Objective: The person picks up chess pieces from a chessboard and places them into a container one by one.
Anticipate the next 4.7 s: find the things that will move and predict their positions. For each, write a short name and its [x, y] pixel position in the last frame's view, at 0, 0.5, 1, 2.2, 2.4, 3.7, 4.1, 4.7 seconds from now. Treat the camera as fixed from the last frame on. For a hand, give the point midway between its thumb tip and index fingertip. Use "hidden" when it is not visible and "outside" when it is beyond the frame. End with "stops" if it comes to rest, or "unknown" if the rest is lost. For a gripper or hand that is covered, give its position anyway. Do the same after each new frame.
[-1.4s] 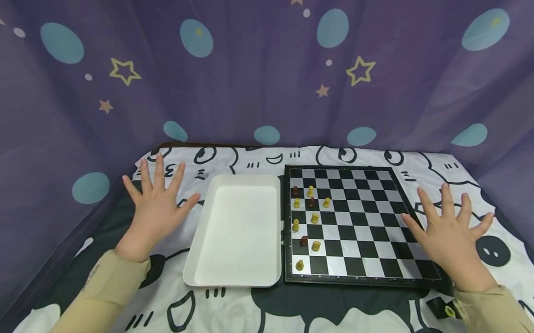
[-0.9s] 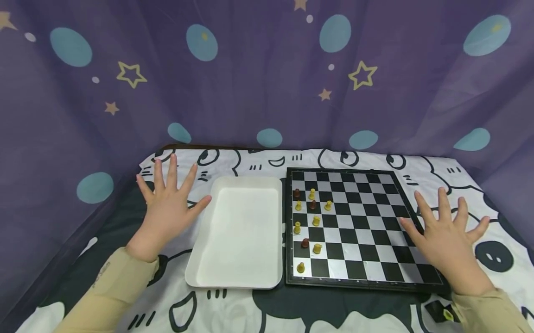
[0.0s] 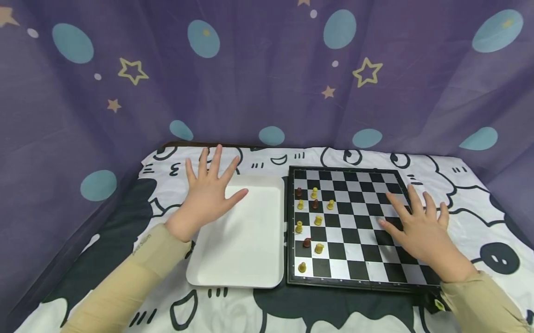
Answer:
dark red chess pawn: [299, 192] [299, 192] [299, 192] [299, 192] [299, 192] [300, 192] [299, 189] [292, 184]
left hand: [235, 175] [267, 177] [284, 181] [294, 192] [294, 194] [295, 193] [294, 189] [286, 185]
right hand: [377, 206] [353, 222] [352, 232] stops

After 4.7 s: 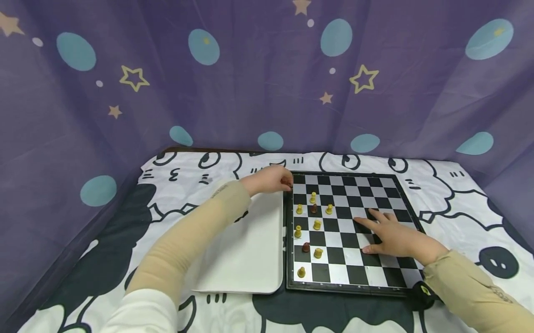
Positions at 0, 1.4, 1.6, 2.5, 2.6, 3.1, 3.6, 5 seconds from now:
dark red chess pawn: [290, 188] [271, 197] stops
left hand: [284, 189] [267, 199] [267, 199] [268, 201] [268, 201] [268, 197] [266, 189] [285, 189]

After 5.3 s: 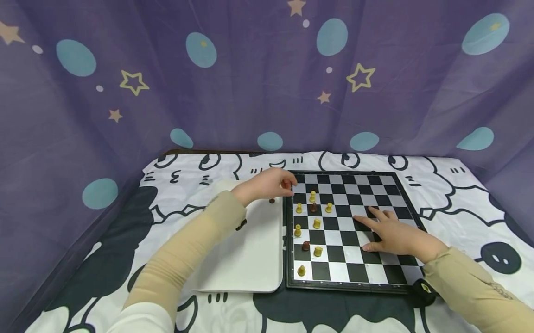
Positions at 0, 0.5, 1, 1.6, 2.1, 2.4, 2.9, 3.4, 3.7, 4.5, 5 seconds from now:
left hand: [289, 190] [296, 196] [297, 202] [297, 208] [296, 211] [296, 211] [296, 211] [296, 211] [296, 210] [296, 208] [290, 206]

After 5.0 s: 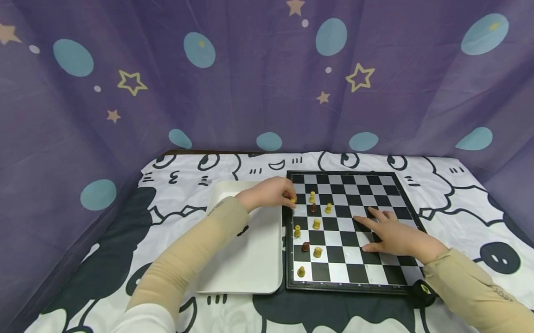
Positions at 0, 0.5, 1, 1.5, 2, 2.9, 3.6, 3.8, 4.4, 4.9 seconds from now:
yellow chess pawn: [294, 201] [287, 199] [279, 201] [275, 204] [273, 209] [272, 212] stops
left hand: [290, 206] [284, 205] [276, 206] [271, 208] [268, 212] [267, 215] [268, 210] [268, 210] [274, 209] [279, 211]

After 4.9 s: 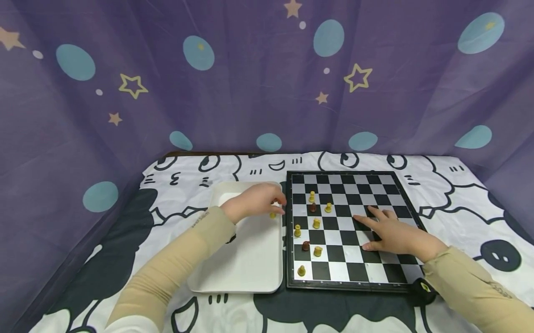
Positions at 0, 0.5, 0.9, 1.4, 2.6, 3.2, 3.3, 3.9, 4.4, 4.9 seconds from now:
tall yellow chess piece: [298, 230] [298, 230] [298, 230] [298, 230] [298, 230] [297, 231] [297, 231] [294, 222] [285, 218] [279, 218]
left hand: [279, 211] [288, 213] [292, 218] [292, 223] [293, 232] [293, 232] [293, 231] [291, 224] [281, 217] [274, 217]

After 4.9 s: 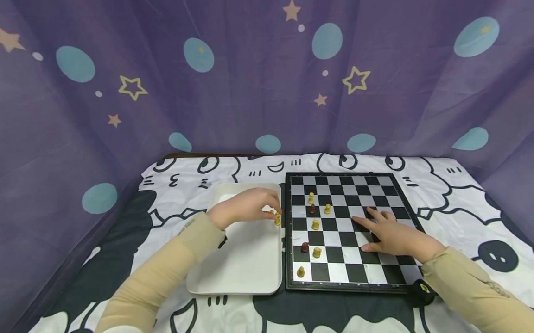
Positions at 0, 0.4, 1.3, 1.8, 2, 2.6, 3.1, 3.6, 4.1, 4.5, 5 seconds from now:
left hand: [273, 218] [270, 223] [267, 228] [266, 228] [265, 228] [271, 222] [280, 222] [289, 226] [299, 234] [299, 237] [300, 246]

